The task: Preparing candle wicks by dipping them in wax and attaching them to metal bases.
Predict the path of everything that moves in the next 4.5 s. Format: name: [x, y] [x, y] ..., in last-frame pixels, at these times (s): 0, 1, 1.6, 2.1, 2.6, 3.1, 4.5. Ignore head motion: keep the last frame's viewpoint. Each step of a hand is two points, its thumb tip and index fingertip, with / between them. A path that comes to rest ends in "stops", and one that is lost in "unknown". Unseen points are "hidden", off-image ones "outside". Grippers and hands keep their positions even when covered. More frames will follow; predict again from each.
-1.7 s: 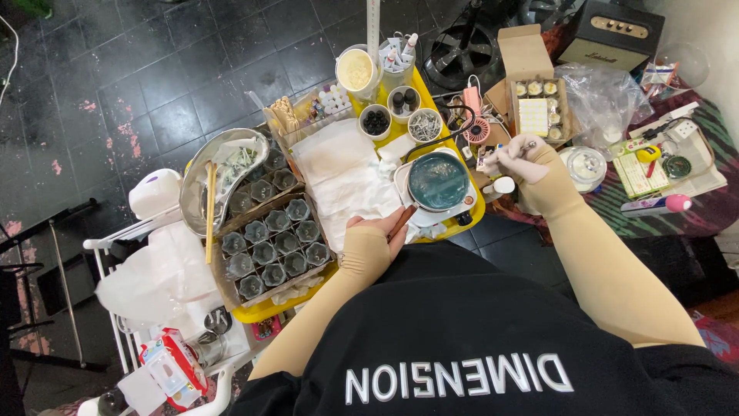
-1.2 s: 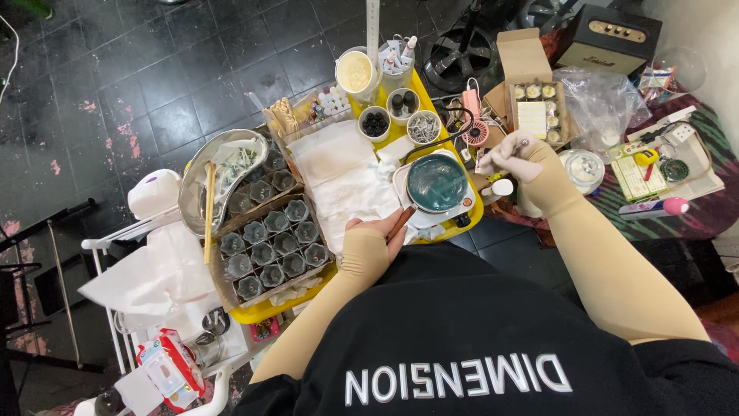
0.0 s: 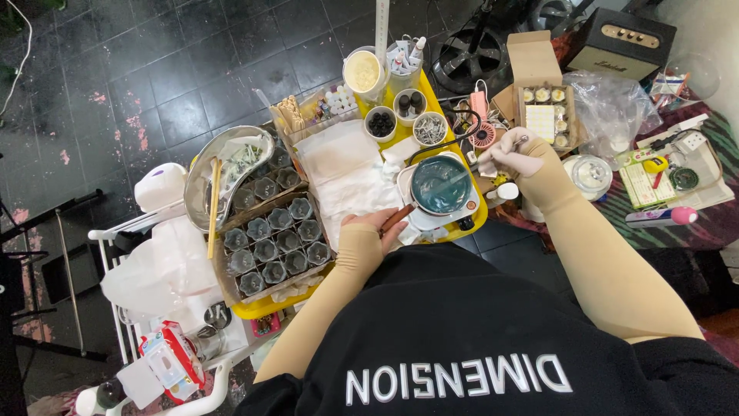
long thin metal stirring spoon: [476, 165] [473, 149] [463, 159] [474, 164] [472, 160] [471, 166] [452, 190]
right hand: [498, 152]/[505, 151] [487, 142]/[494, 145] [482, 150]/[489, 150] [484, 155]/[490, 154] [487, 144]/[493, 145] [483, 151]/[490, 149] [460, 205]/[456, 204]

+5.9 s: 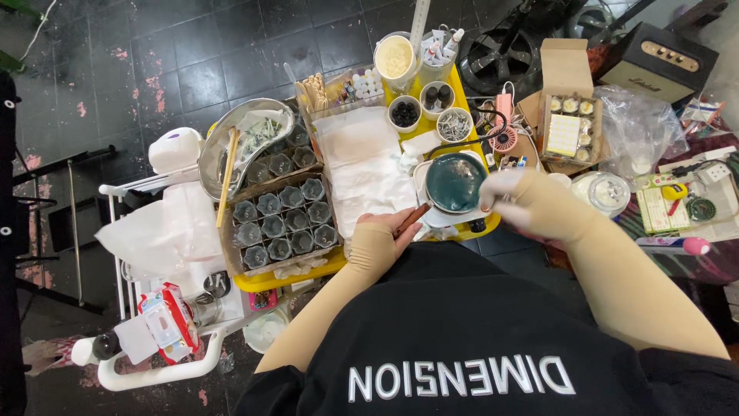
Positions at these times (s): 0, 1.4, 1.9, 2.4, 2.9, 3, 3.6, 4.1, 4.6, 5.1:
long thin metal stirring spoon: [485, 196] [499, 177] [499, 168] [497, 165] [503, 167] [499, 169] [503, 176] [497, 166] [501, 165] [499, 173]
right hand: [492, 208]/[488, 207] [525, 166]/[521, 165] [519, 163]/[516, 162] [523, 158]/[522, 157] [527, 159]/[527, 157] [519, 162]/[517, 162] [518, 168]/[516, 167] [515, 161]/[513, 160] [522, 157]/[522, 155] [517, 165]/[515, 163]

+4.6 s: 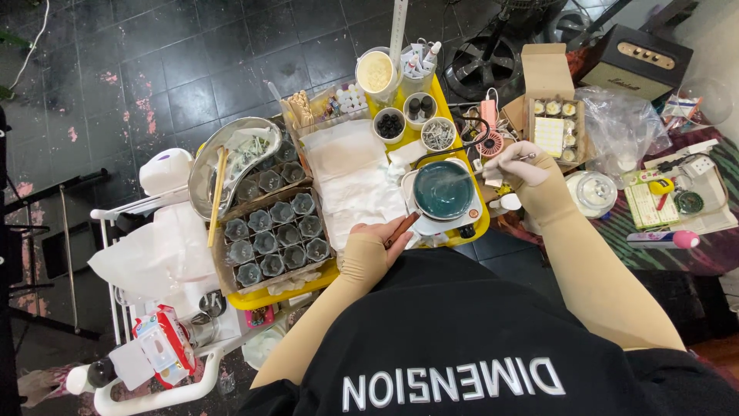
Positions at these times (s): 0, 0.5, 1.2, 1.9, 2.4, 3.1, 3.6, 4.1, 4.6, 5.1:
long thin metal stirring spoon: [486, 170] [485, 178] [487, 174] [484, 176] [483, 178] [490, 166] [486, 177] [489, 174] [488, 168] [493, 183]
right hand: [506, 161]/[505, 160] [503, 170]/[500, 168] [500, 165]/[498, 165] [502, 164]/[500, 162] [499, 168]/[498, 166] [508, 160]/[508, 158] [503, 169]/[501, 168] [499, 170]/[498, 169] [505, 163]/[504, 164] [506, 178]/[505, 177]

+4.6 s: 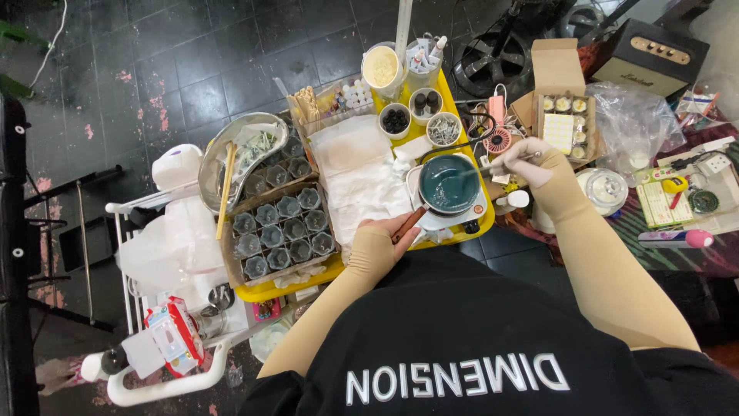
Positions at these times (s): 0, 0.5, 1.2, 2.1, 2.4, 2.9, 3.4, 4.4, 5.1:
long thin metal stirring spoon: [492, 166] [497, 181] [494, 189] [487, 198] [454, 174] [416, 190] [447, 131] [491, 172] [466, 157]
left hand: [418, 230]/[418, 214] [416, 230]/[416, 214] [414, 230]/[417, 211] [413, 231]/[414, 217] [417, 233]/[417, 218] [416, 234]/[417, 216] [415, 237]/[420, 217] [419, 236]/[420, 216] [439, 178]/[438, 164]
right hand: [509, 161]/[508, 162] [510, 176]/[509, 175] [504, 188]/[501, 190] [493, 197]/[487, 197] [456, 175]/[451, 174] [420, 210]/[414, 207] [451, 126]/[442, 122] [537, 155]/[538, 147] [468, 148]/[463, 140]

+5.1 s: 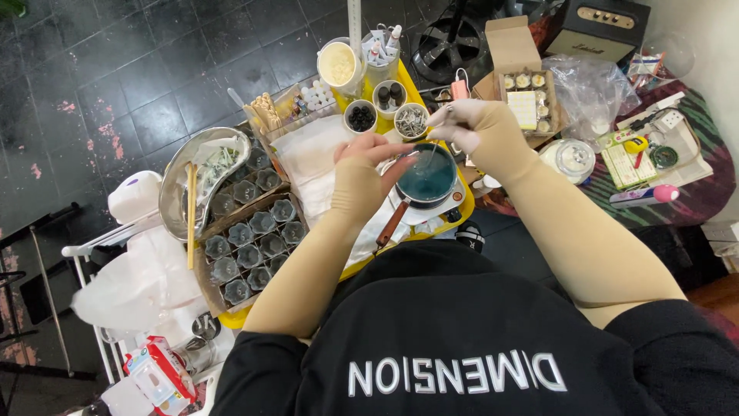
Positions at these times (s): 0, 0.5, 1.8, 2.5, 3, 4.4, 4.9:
long thin metal stirring spoon: [436, 141] [435, 135] [421, 136] [429, 132] [429, 129] [404, 129] [397, 133]
left hand: [413, 165]/[410, 151] [429, 159]/[427, 151] [431, 143]/[430, 126] [435, 128]/[434, 121] [435, 128]/[435, 120] [408, 121]/[408, 115] [399, 122]/[400, 115]
right hand: [438, 132]/[432, 125] [434, 137]/[424, 129] [431, 153]/[434, 148] [430, 152]/[436, 147] [427, 158]/[434, 151] [467, 177]/[449, 169] [475, 188]/[453, 170]

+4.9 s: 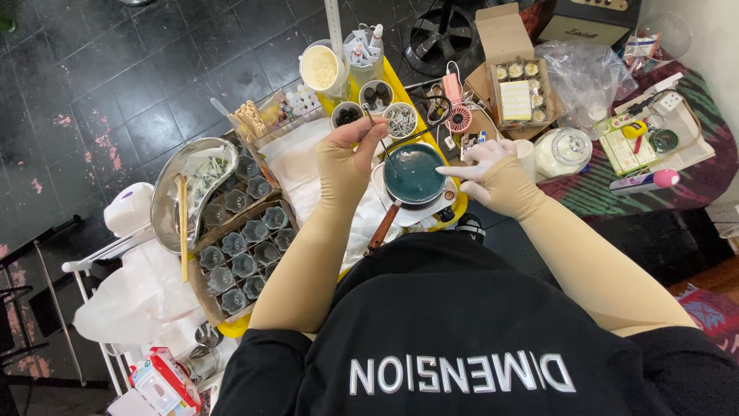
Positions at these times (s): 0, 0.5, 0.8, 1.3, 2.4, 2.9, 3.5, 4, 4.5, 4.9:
long thin metal stirring spoon: [380, 140] [382, 144] [384, 149] [385, 147] [385, 147] [385, 147] [363, 149] [356, 146] [369, 149] [370, 149]
left hand: [381, 129]/[382, 121] [385, 132]/[385, 125] [387, 134]/[386, 127] [389, 134]/[388, 127] [388, 135]/[390, 130] [385, 134]/[386, 127] [337, 126]/[339, 119] [339, 132]/[336, 133] [362, 140]/[356, 144] [357, 139]/[351, 142]
right hand: [465, 189]/[442, 172] [437, 176]/[449, 152] [438, 176]/[454, 147] [451, 181]/[464, 149] [465, 200]/[444, 172] [469, 204]/[462, 159] [442, 181]/[459, 121] [455, 155]/[448, 148] [404, 181]/[405, 176] [414, 185]/[418, 181]

